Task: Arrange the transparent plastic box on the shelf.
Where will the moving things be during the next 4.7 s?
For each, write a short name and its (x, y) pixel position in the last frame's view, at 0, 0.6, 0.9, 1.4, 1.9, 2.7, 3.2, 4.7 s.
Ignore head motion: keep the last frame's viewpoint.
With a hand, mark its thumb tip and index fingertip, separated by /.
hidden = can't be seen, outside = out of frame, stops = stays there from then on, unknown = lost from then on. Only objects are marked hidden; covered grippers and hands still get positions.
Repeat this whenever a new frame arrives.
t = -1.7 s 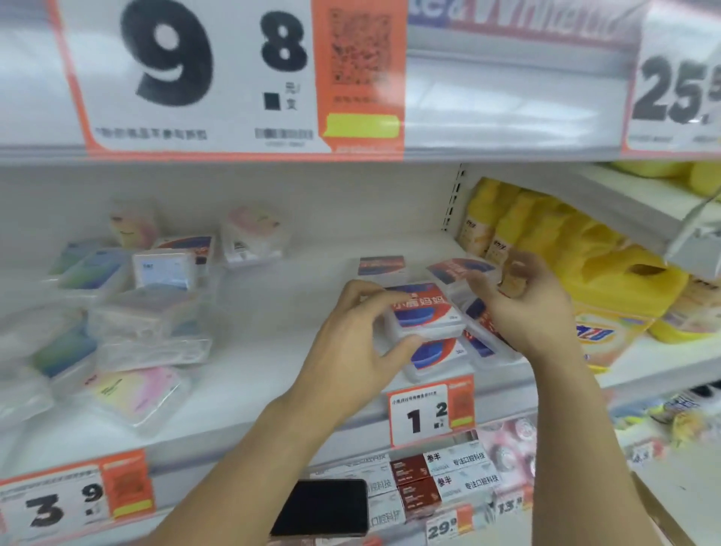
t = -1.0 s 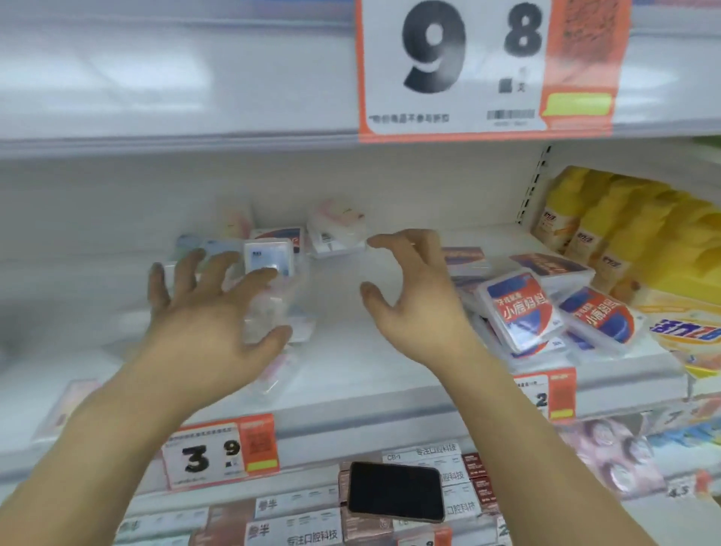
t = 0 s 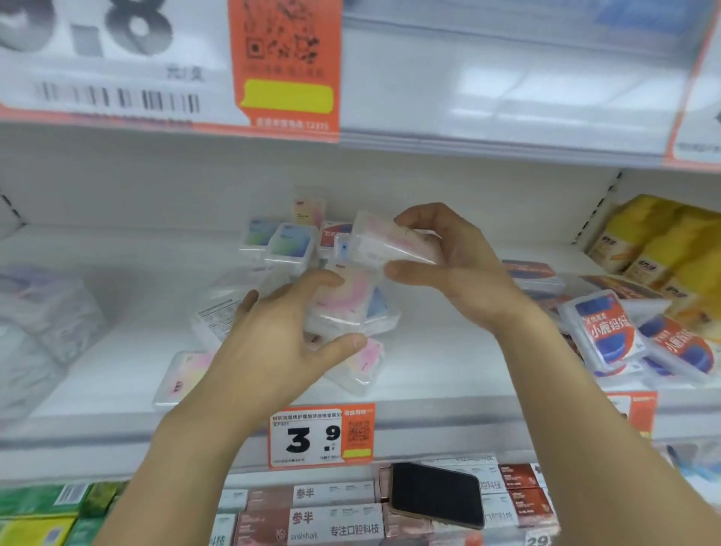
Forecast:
red and blue label floss box: hidden (402, 255) (410, 246) (289, 232) (219, 224) (430, 260) (573, 268) (540, 269)
red and blue label floss box: (335, 234) (335, 234) (335, 234) (338, 236) (342, 238) (583, 251) (646, 289) (597, 270)
clear box with pink label: (392, 242) (428, 319) stops
clear box with blue-green label: (381, 312) (381, 312) (381, 312) (381, 312) (381, 312) (381, 312) (381, 312) (429, 337)
clear box with pink label: (341, 298) (293, 309) (291, 304) (270, 291) stops
left hand: (367, 336)/(347, 279) (327, 320)/(308, 276) (313, 305)/(298, 282) (273, 243)/(243, 213) (185, 230)/(171, 228) (396, 233)/(392, 226) (595, 251)/(550, 246) (460, 363)/(427, 303)
right hand: (385, 272)/(398, 227) (402, 231)/(406, 205) (398, 272)/(405, 224) (308, 171)/(293, 230) (323, 256)/(334, 228) (583, 269)/(638, 237) (695, 271)/(710, 281) (480, 329)/(481, 266)

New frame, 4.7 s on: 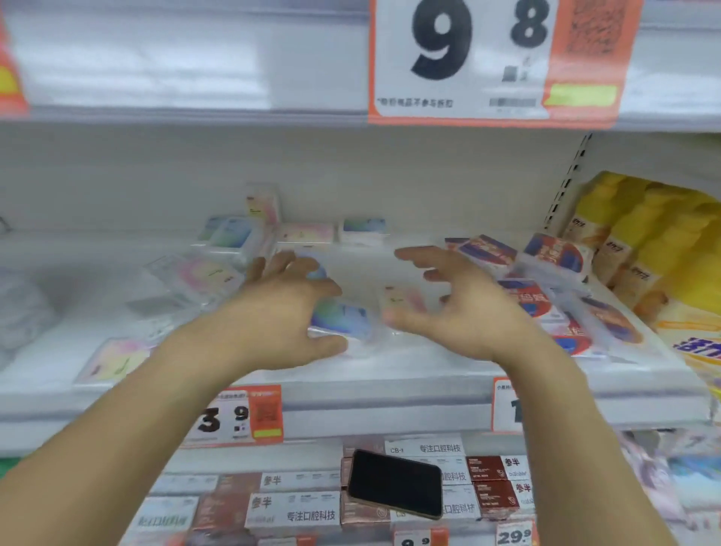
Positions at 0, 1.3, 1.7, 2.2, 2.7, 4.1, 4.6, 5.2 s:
clear box with blue-green label: (341, 321) (242, 308) (236, 313) stops
clear box with pink label: (115, 362) (127, 363) (173, 361) stops
clear box with blue-green label: hidden (145, 325) (177, 320) (169, 325) (174, 324) hidden hidden hidden
clear box with blue-green label: (363, 230) (363, 230) (352, 236) (337, 244) (352, 216) hidden hidden hidden
left hand: (355, 344)/(348, 288) (145, 389)/(130, 285) (174, 344)/(154, 292) (158, 321)/(163, 300) (160, 315)/(161, 295) outside outside outside
right hand: (382, 311)/(394, 249) (251, 336)/(250, 295) (270, 259)/(292, 219) (304, 244)/(315, 241) (320, 215)/(342, 203) outside outside outside

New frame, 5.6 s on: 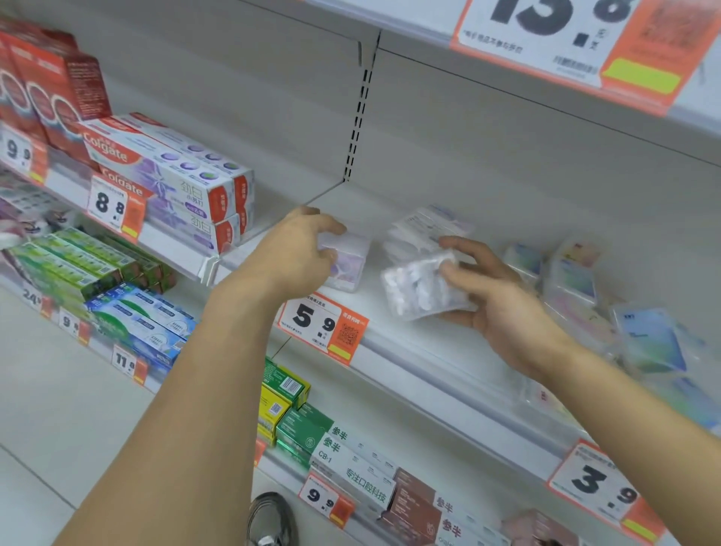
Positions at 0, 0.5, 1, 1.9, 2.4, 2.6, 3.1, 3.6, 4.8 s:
clear floss pack with purple label: (341, 260) (333, 248) (334, 257) (335, 276) (341, 262) stops
clear floss pack with purple label: (426, 286) (444, 274) (440, 275) (389, 301) (396, 299) stops
clear floss pack with purple label: (428, 231) (428, 231) (428, 231) (428, 231) (434, 234) (427, 231) (419, 218) (409, 177) (356, 232)
left hand: (336, 248)/(343, 222) (458, 282)/(439, 234) (399, 234)/(407, 210) (336, 251)/(349, 241) (347, 244)/(355, 225) (369, 209)/(370, 191) (418, 242)/(415, 202) (382, 147)/(386, 159) (365, 209)/(363, 210)
right hand: (435, 274)/(433, 245) (419, 319)/(463, 224) (437, 285)/(482, 252) (392, 302)/(398, 281) (432, 226)/(441, 203) (411, 253)/(429, 206) (409, 245)/(414, 203) (434, 161)/(448, 140) (353, 222)/(352, 218)

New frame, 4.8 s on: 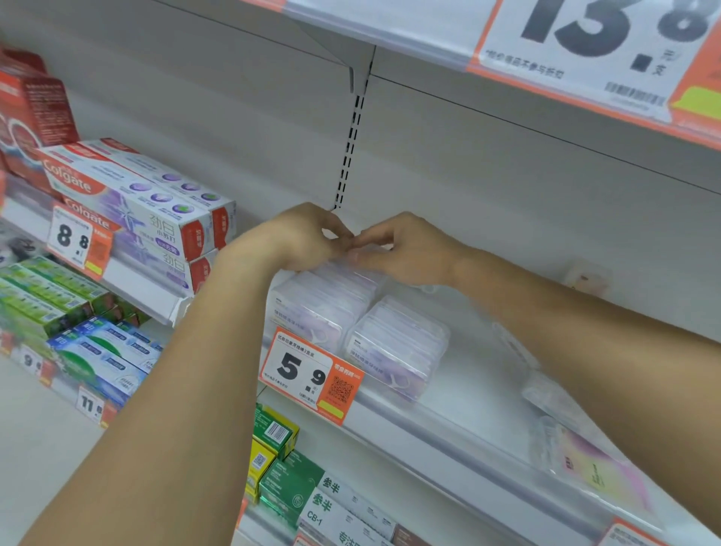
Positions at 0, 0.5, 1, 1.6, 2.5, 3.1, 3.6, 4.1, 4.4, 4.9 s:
clear box with blue-green label: hidden hidden hidden hidden hidden outside (717, 442) outside outside outside
clear box with pink label: (595, 473) (595, 473) (595, 473) (595, 473) (595, 473) (612, 476) (581, 420) (535, 404) (560, 409) (601, 412)
clear box with blue-green label: hidden hidden hidden hidden hidden hidden hidden (522, 365) (535, 365) (559, 376)
clear floss pack with purple label: (349, 268) (362, 257) (357, 266) (352, 269) (352, 269) (352, 269) hidden hidden hidden hidden
clear floss pack with purple label: hidden (442, 258) (442, 276) (418, 296) (420, 296) (420, 296) hidden hidden hidden hidden
left hand: (359, 243)/(357, 243) (353, 253)/(357, 237) (354, 254)/(359, 235) (348, 257)/(355, 241) (353, 244)/(347, 217) (684, 534)/(651, 425) (649, 461)/(606, 369) (574, 429)/(580, 362) (635, 452)/(597, 362) (651, 435)/(646, 373)
right hand: (346, 258)/(344, 252) (440, 274)/(453, 243) (454, 287)/(447, 250) (420, 293)/(418, 277) (426, 307)/(447, 255) outside/(696, 442) (691, 487)/(715, 400) (713, 490)/outside (719, 504)/outside outside

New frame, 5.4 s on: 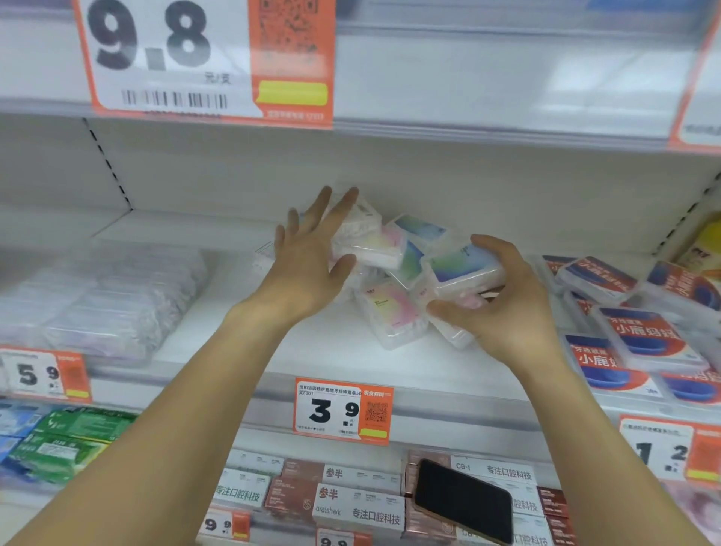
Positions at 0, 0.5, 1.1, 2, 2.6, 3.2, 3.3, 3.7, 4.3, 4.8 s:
clear box with pink label: (456, 315) (453, 311) hidden hidden (462, 336) (462, 336) (462, 336) (462, 336) (485, 324) (498, 339)
clear box with blue-green label: (462, 269) (404, 293) (297, 304) (297, 324) (265, 335) (260, 344) stops
clear box with blue-green label: (408, 265) (408, 265) (408, 265) (368, 303) (333, 335) (328, 347) stops
clear box with blue-green label: (358, 220) (343, 211) stops
left hand: (350, 257)/(356, 193) (414, 297)/(404, 255) (308, 310)/(288, 285) (299, 307)/(295, 292) (259, 306)/(279, 312) (260, 320)/(272, 330) (257, 321)/(270, 331) (251, 304)/(277, 312) (394, 284)/(379, 285) (392, 330)/(410, 304)
right hand: (428, 305)/(471, 235) (419, 317)/(416, 253) (420, 258)/(433, 232) (417, 309)/(429, 276) (355, 365)/(341, 327) (329, 360)/(329, 344) (331, 361)/(332, 345) (351, 311)/(357, 308) (465, 320)/(475, 271) (477, 295)/(499, 294)

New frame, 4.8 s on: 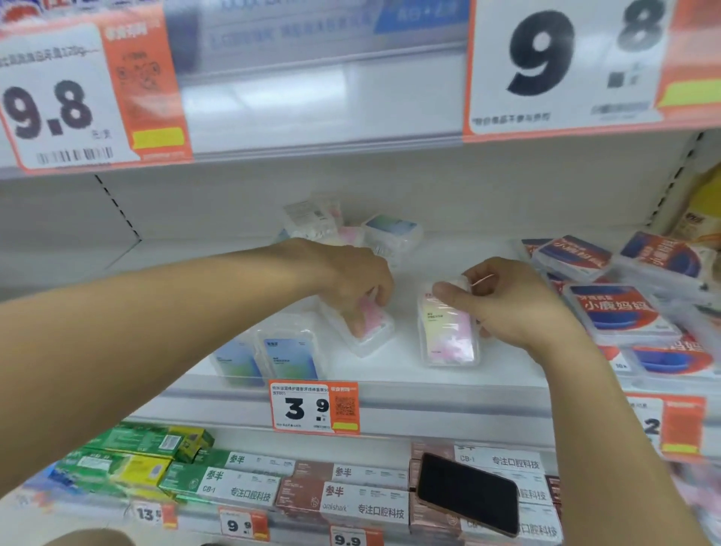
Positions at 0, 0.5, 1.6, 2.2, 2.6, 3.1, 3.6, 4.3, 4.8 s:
clear box with pink label: (448, 326) (456, 327) (415, 346) (411, 352) stops
clear box with pink label: (363, 319) (381, 322) (350, 348) stops
clear box with pink label: (334, 248) (334, 248) (334, 248) (334, 248) (334, 242) (333, 235) (339, 235) (392, 281) (392, 281)
clear box with blue-green label: (312, 218) (312, 218) (312, 218) (312, 218) (299, 222) (282, 228) (238, 250) (218, 264) (212, 285)
clear box with blue-green label: hidden hidden hidden hidden hidden hidden (291, 235) (309, 235) (317, 235)
left hand: (362, 327)/(382, 302) (379, 336)/(389, 306) (378, 337)/(375, 336) (373, 335)/(373, 333) (351, 236)/(343, 241) (281, 204)/(280, 221) (214, 230)/(216, 240) (209, 273)/(196, 264) (198, 279)/(194, 263)
right hand: (429, 286)/(460, 283) (447, 288)/(464, 290) (416, 335)/(409, 324) (402, 344)/(405, 338) (413, 258)/(414, 257) (317, 251)/(326, 200) (318, 259)/(348, 223) (288, 219)/(324, 217) (292, 229)/(332, 232)

